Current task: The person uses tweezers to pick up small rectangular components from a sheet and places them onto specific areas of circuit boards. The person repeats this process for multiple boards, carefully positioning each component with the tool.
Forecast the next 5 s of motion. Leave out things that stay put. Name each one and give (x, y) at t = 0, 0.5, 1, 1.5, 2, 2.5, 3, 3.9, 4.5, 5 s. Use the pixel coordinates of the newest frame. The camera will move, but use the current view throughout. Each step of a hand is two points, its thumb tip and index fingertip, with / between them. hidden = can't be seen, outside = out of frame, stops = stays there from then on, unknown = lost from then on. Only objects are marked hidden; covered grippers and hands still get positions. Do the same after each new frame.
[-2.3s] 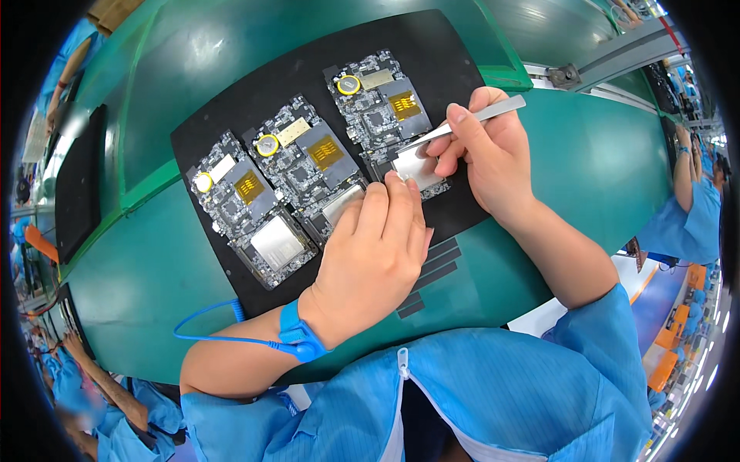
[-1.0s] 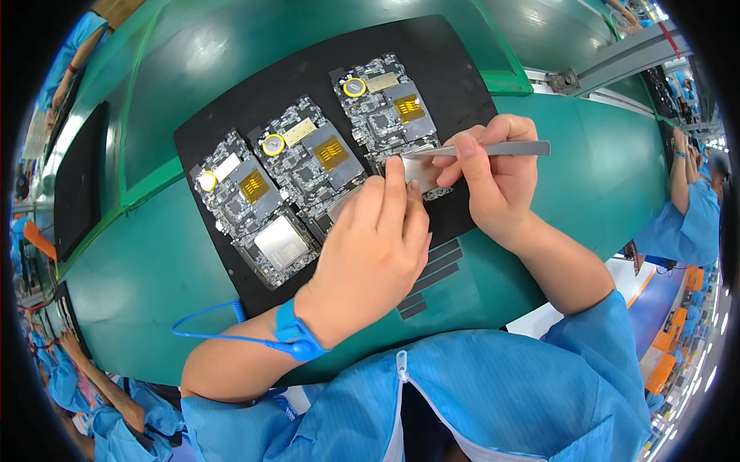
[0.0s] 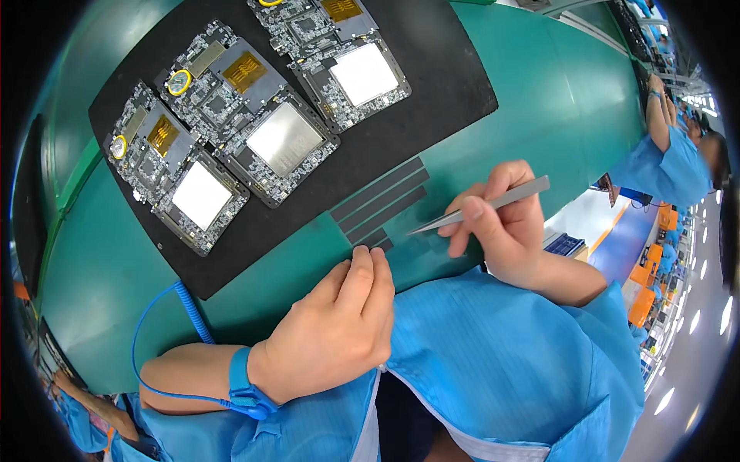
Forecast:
metal tweezers: (483, 206) (462, 201) (483, 172) (327, 58) (322, 66) (324, 68) (336, 73) (332, 121) (471, 197) (463, 203)
small black adhesive pad: (379, 234) (379, 234) (389, 210) (257, 139) (254, 140) (259, 138) stops
left hand: (366, 304)/(370, 272) (371, 297)/(371, 264) (366, 295)/(368, 257) (324, 212)/(288, 167) (323, 210)/(288, 167) (324, 213)/(289, 171) (322, 217)/(292, 172) (319, 211)/(292, 168) (365, 297)/(360, 264) (373, 293)/(366, 263)
right hand: (470, 205)/(489, 187) (448, 200)/(466, 188) (481, 156)/(490, 148) (309, 50)/(330, 35) (306, 58)/(327, 42) (307, 61)/(330, 42) (323, 70)/(340, 46) (297, 135)/(319, 135) (462, 185)/(479, 170) (455, 196)/(472, 187)

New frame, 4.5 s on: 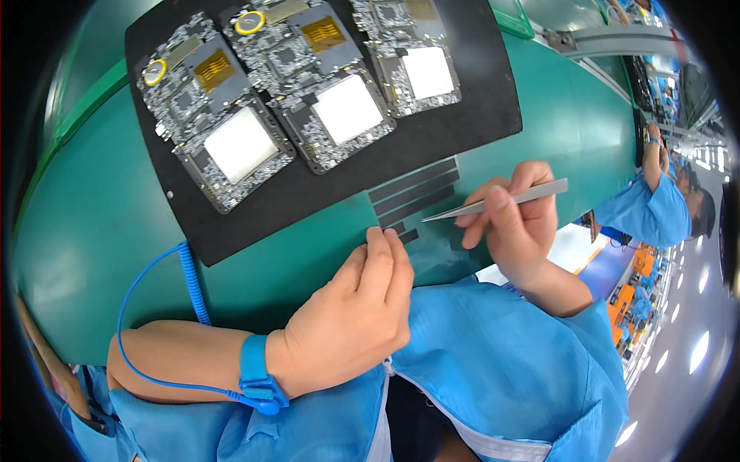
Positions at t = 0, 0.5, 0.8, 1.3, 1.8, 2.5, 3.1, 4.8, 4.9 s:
metal tweezers: (499, 201) (487, 207) (483, 211) (344, 50) (278, 70) (289, 62) (293, 109) hidden hidden
black tray with three circuit boards: (330, 98) (330, 98) (330, 98) (330, 98) (330, 98) (330, 98) (330, 98) (564, 142) (564, 142)
small black adhesive pad: (398, 228) (398, 228) (404, 228) (251, 134) (218, 143) (217, 144) (217, 144) hidden hidden
left hand: (378, 288)/(380, 253) (387, 285)/(386, 253) (390, 284)/(389, 251) (297, 234)/(253, 180) (289, 228)/(245, 179) (289, 228)/(253, 173) (296, 229)/(259, 184) outside outside
right hand: (493, 189)/(509, 179) (481, 200)/(496, 194) (478, 204)/(493, 197) (338, 32)/(357, 24) (263, 53)/(291, 42) (267, 56)/(297, 41) (275, 116)/(301, 94) (614, 178)/(614, 178) (618, 181)/(620, 182)

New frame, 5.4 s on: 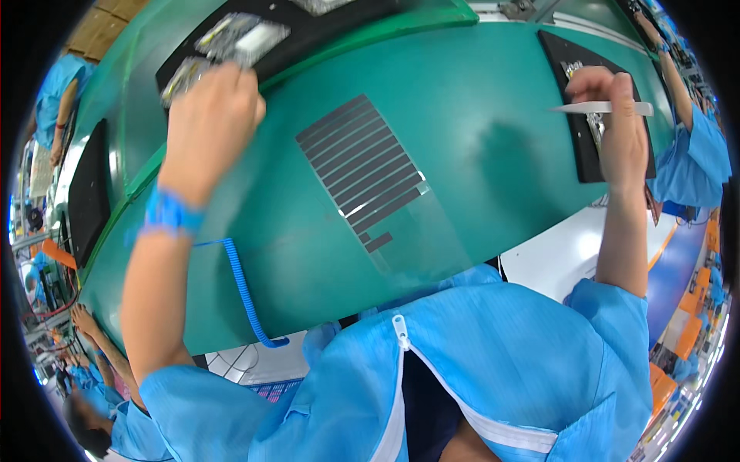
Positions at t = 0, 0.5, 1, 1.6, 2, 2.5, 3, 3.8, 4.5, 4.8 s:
metal tweezers: (601, 107) (449, 202) (437, 205) (471, 116) (431, 58) (436, 59) (437, 59) (435, 88) (464, 221) (461, 213)
black tray with three circuit boards: (277, 29) (329, 143) stops
small black adhesive pad: (364, 238) (364, 238) (368, 230) (394, 147) (371, 99) stops
left hand: (247, 89)/(238, 96) (359, 281)/(363, 252) (381, 290)/(386, 252) (372, 293)/(388, 246) (405, 183)/(398, 127) (405, 185)/(397, 131) (404, 180)/(401, 128) (404, 187)/(394, 135) (393, 299)/(388, 265) (391, 300)/(386, 265)
right hand: (625, 76)/(574, 81) (425, 203)/(430, 204) (414, 209)/(420, 210) (473, 96)/(463, 87) (420, 43)/(418, 44) (424, 47)/(424, 45) (421, 50)/(422, 49) (410, 86)/(420, 71) (449, 226)/(460, 209) (448, 210)/(459, 198)

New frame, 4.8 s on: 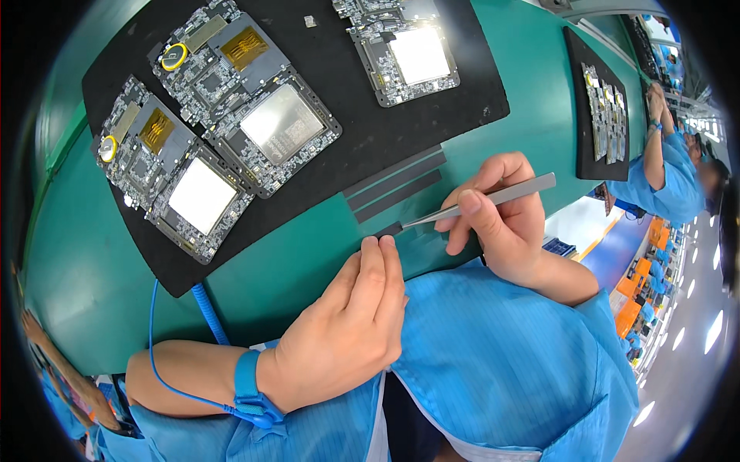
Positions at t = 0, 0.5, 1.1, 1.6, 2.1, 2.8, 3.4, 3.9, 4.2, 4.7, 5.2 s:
metal tweezers: (481, 202) (487, 203) (479, 196) (326, 26) (323, 37) (361, 72) (341, 96) (343, 99) (465, 167) (473, 211) (474, 207)
small black adhesive pad: (395, 229) (396, 228) (396, 232) (258, 119) (257, 124) stops
left hand: (384, 301)/(380, 261) (382, 302)/(377, 262) (388, 298)/(382, 261) (326, 221)/(287, 162) (326, 216)/(289, 160) (322, 206)/(293, 163) (331, 228)/(293, 173) (333, 232)/(297, 176) (371, 317)/(369, 271) (378, 306)/(369, 271) (381, 306)/(372, 273)
right hand: (467, 198)/(476, 183) (468, 199)/(480, 182) (475, 183)/(475, 170) (299, 14)/(307, 18) (299, 25)/(307, 21) (321, 65)/(330, 62) (299, 113)/(311, 102) (309, 108)/(318, 87) (448, 152)/(459, 122) (456, 208)/(468, 191) (467, 196)/(475, 181)

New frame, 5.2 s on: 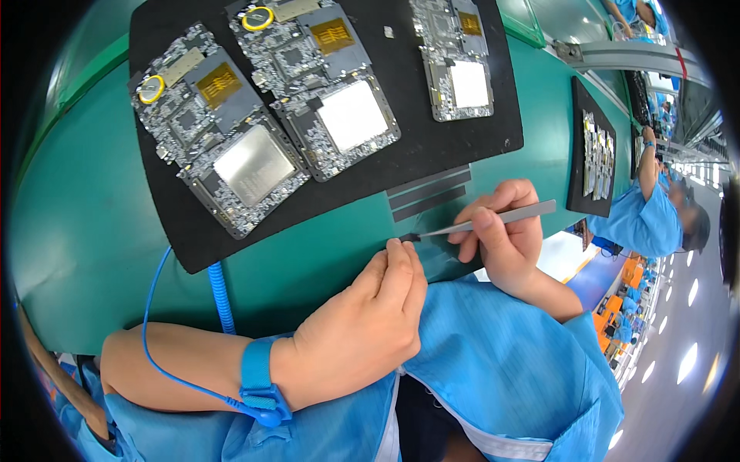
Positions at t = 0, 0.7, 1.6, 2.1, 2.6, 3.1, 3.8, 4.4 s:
metal tweezers: (490, 221) (308, 75) (295, 75) (300, 80) (302, 132) (331, 106) (419, 104) (413, 110)
small black adhesive pad: (412, 238) (219, 160) stops
left hand: (393, 307)/(388, 273) (279, 237)/(242, 192) (280, 232)/(244, 193) (272, 245)/(247, 189) (267, 243)/(247, 198) (265, 243)/(244, 199) (323, 240)/(329, 171) unknown
right hand: (486, 210)/(493, 198) (278, 70)/(292, 56) (266, 70)/(281, 56) (263, 87)/(279, 61) (263, 148)/(278, 121) (308, 100)/(333, 66) (389, 104)/(404, 83) (368, 111)/(387, 89)

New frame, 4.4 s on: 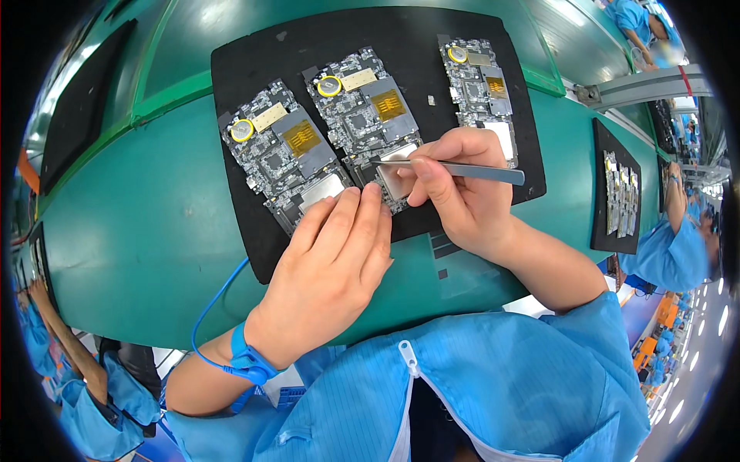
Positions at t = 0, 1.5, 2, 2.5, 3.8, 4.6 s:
metal tweezers: (449, 169) hidden hidden (655, 224) (506, 259) (505, 128)
black tray with three circuit boards: (376, 139) (594, 194) (601, 195) (648, 208) (648, 208) hidden
black tray with three circuit boards: hidden outside outside outside (359, 146) (359, 146)
circuit board with silver shield: hidden outside outside outside (369, 169) (358, 164)
circuit board with silver shield: hidden outside outside outside (421, 110) (421, 110)
small black adhesive pad: (443, 274) (443, 274) (443, 274) (443, 274) (444, 282) (469, 146)
right hand: (415, 168)/(429, 151) (643, 231)/(645, 217) (658, 228)/(657, 229) (681, 203)/(643, 194) (492, 263)/(495, 253) (538, 107)/(522, 106)

